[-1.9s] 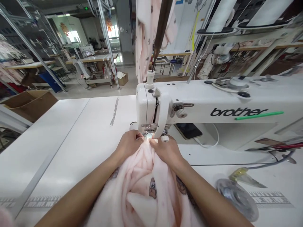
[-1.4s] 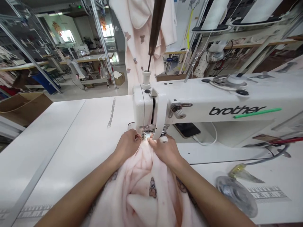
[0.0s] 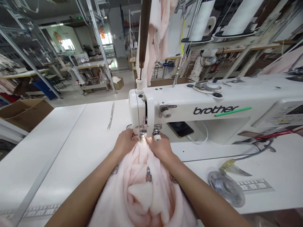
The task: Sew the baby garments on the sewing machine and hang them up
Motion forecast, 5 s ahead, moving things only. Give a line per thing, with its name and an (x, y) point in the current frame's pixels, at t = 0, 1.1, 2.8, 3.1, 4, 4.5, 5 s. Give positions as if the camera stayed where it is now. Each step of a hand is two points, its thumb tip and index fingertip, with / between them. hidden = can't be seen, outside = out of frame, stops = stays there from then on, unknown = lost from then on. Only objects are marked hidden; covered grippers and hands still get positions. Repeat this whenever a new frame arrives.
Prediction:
right hand: (148, 136)/(148, 140) (154, 135)/(151, 139) unknown

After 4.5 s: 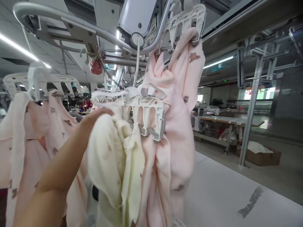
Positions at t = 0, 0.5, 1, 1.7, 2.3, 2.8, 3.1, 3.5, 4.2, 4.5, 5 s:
cream fleece baby garment: (89, 156) (189, 210) hidden hidden hidden hidden hidden hidden outside outside outside

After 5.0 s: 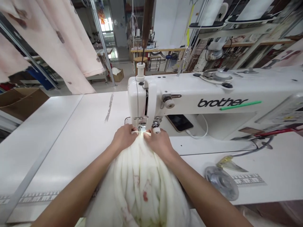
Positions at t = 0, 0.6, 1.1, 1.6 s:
cream fleece baby garment: (141, 182) (140, 175) (138, 181) (139, 179)

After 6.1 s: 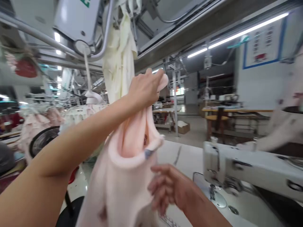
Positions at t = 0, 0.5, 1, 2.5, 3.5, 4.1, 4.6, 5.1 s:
pink fleece baby garment with bear print: (128, 167) (180, 223) outside outside outside outside outside outside
left hand: (152, 92)/(159, 78) (160, 176)/(150, 172) outside (213, 206)/(223, 200) (212, 194)/(211, 197) (210, 190)/(213, 193) (208, 188)/(210, 191) (208, 186)/(211, 189)
right hand: (166, 183)/(156, 182) (220, 208)/(211, 209) outside (223, 212)/(215, 213) unknown

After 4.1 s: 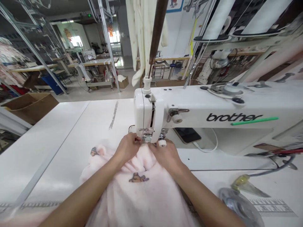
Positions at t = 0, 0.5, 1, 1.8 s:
left hand: (140, 142)/(141, 142) (138, 140)/(139, 142) (138, 139)/(140, 139) (137, 137)/(138, 135)
right hand: (152, 143)/(152, 145) (152, 142)/(151, 145) (153, 142)/(152, 144) (153, 138)/(152, 139)

